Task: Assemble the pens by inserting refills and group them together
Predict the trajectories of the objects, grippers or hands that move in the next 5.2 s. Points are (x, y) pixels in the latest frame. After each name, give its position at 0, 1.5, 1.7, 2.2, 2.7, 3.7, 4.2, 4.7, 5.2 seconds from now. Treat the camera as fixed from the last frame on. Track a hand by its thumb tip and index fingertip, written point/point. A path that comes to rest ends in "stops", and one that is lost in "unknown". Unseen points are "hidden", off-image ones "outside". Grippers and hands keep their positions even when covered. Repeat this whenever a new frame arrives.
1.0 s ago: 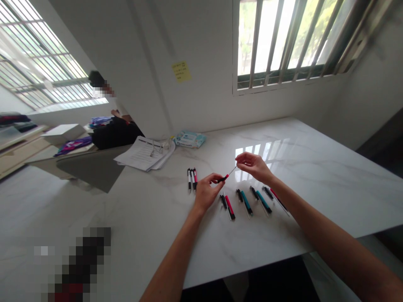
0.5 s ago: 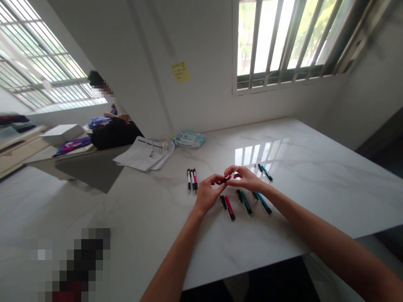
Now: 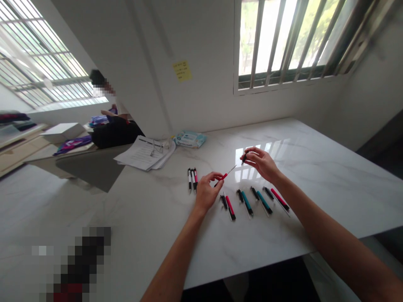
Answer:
black pen top: (243, 157) (241, 166) (240, 167) (235, 172) (233, 174) (234, 175) (234, 176) (231, 175) (229, 177)
right hand: (246, 155)/(243, 154) (243, 169)/(237, 166) (242, 169)/(237, 167) (235, 175)/(232, 173) (234, 175)/(233, 173) (235, 173)/(236, 174) (235, 173)/(237, 176) (233, 171)/(237, 179) (233, 176)/(233, 177)

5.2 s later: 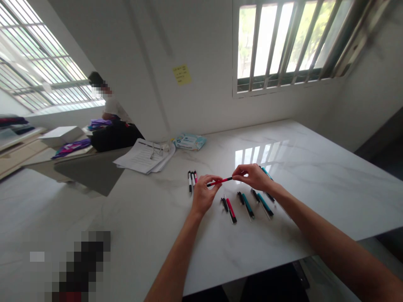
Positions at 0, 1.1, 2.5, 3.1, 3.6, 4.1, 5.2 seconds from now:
red pen barrel with black grip: (216, 182) (214, 178) hidden hidden hidden (197, 180) (197, 180)
black pen top: (230, 179) (228, 180) hidden hidden hidden (196, 173) (196, 173)
black pen top: hidden (261, 170) (261, 170) (261, 170) (260, 172) (253, 167) (221, 181)
left hand: (221, 183)/(222, 180) (197, 171)/(201, 168) (195, 173)/(199, 172) (205, 175)/(206, 173) (208, 176)/(209, 175) (218, 178)/(218, 175) (225, 183)/(224, 180)
right hand: (233, 178)/(234, 179) (230, 182)/(226, 180) (237, 168)/(228, 163) (263, 173)/(255, 164) (262, 170)/(256, 163) (253, 175)/(247, 162) (245, 167)/(244, 165)

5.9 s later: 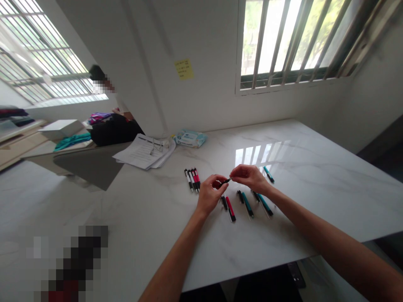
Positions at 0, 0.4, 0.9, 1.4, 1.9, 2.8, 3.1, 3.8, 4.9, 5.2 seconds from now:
teal pen barrel with black grip: (269, 174) (269, 174) (269, 174) (269, 174) (269, 174) hidden hidden (270, 173) (229, 183) (222, 180)
black pen top: (225, 181) (225, 181) (225, 181) (225, 182) (225, 183) (220, 179) (220, 179) (219, 177) (223, 177) (218, 176)
right hand: (232, 180)/(231, 176) (232, 181)/(231, 176) (232, 181)/(229, 178) (232, 180)/(233, 183) (232, 182)/(232, 185) (264, 179)/(259, 176) (263, 183)/(258, 180) (267, 165)/(265, 164) (228, 183)/(226, 176) (232, 181)/(233, 180)

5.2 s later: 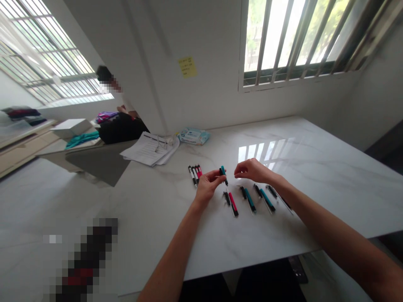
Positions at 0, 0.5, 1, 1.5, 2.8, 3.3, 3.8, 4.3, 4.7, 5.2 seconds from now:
teal pen barrel with black grip: (224, 174) (222, 172) (229, 177) (230, 176) (228, 175) (232, 178) (229, 174) (223, 171) (229, 175) (230, 176)
black pen top: (220, 172) (218, 169) (226, 177) (227, 177) (225, 174) (228, 179) (226, 175) (219, 170) (225, 176) (226, 177)
thin pen refill: hidden hidden hidden hidden (261, 160) (242, 166) (234, 164) (221, 157) (236, 166) (238, 167)
left hand: (228, 177)/(226, 171) (225, 174)/(223, 169) (231, 181)/(231, 175) (232, 181)/(232, 175) (229, 179)/(229, 174) (234, 183)/(234, 178) (231, 179)/(230, 174) (224, 174)/(223, 168) (229, 179)/(230, 175) (230, 180)/(231, 176)
right hand: (234, 177)/(235, 176) (239, 182)/(238, 183) (237, 166)/(233, 165) (237, 167)/(232, 165) (260, 156)/(261, 158) (248, 158)/(249, 159) (253, 161)/(253, 160) (258, 167)/(254, 164) (249, 158)/(249, 156) (246, 161)/(247, 158)

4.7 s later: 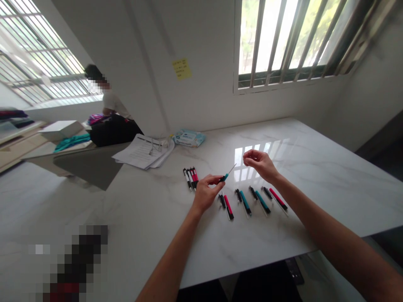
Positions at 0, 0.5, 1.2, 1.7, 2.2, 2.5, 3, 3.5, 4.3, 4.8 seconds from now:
teal pen barrel with black grip: (224, 178) (225, 179) (228, 179) (225, 179) (216, 178) (217, 178) (221, 180) (221, 180) (214, 187) (217, 187)
black pen top: (220, 180) (221, 180) (226, 181) (242, 158) (243, 163) (241, 166) (235, 175) (235, 172) (233, 179) (234, 178)
left hand: (225, 182)/(226, 178) (225, 184)/(226, 179) (229, 185)/(230, 181) (224, 183)/(224, 179) (216, 180)/(218, 176) (217, 180)/(218, 176) (220, 182)/(223, 179) (221, 181)/(223, 179) (223, 186)/(224, 183) (223, 186)/(224, 183)
right hand: (244, 160)/(245, 159) (241, 163)/(243, 161) (229, 183)/(228, 178) (243, 160)/(244, 158) (243, 166)/(237, 164) (242, 169)/(235, 167) (236, 177)/(233, 174) (235, 176)/(233, 174) (234, 178)/(237, 180) (235, 180)/(236, 179)

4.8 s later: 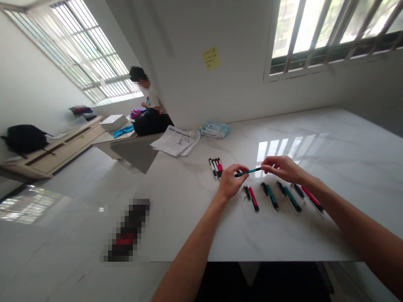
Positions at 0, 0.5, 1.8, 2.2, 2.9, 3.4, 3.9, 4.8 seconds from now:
teal pen barrel with black grip: (246, 173) (248, 170) (244, 164) (230, 167) (222, 178) (222, 178) hidden hidden
black pen top: (247, 193) (247, 193) (247, 193) (247, 193) (247, 193) (247, 188) (241, 166) (234, 165)
left hand: (248, 175)/(249, 172) (247, 173)/(248, 171) (225, 159)/(222, 154) (217, 158)/(214, 154) (217, 159)/(216, 155) (225, 159)/(224, 156) (245, 171)/(239, 166) (237, 167)/(236, 164)
right hand: (261, 170)/(261, 170) (260, 168)/(261, 168) (255, 171)/(250, 165) (234, 177)/(231, 169) (241, 186)/(232, 171) (250, 196)/(236, 176) (242, 176)/(235, 156) (246, 171)/(245, 166)

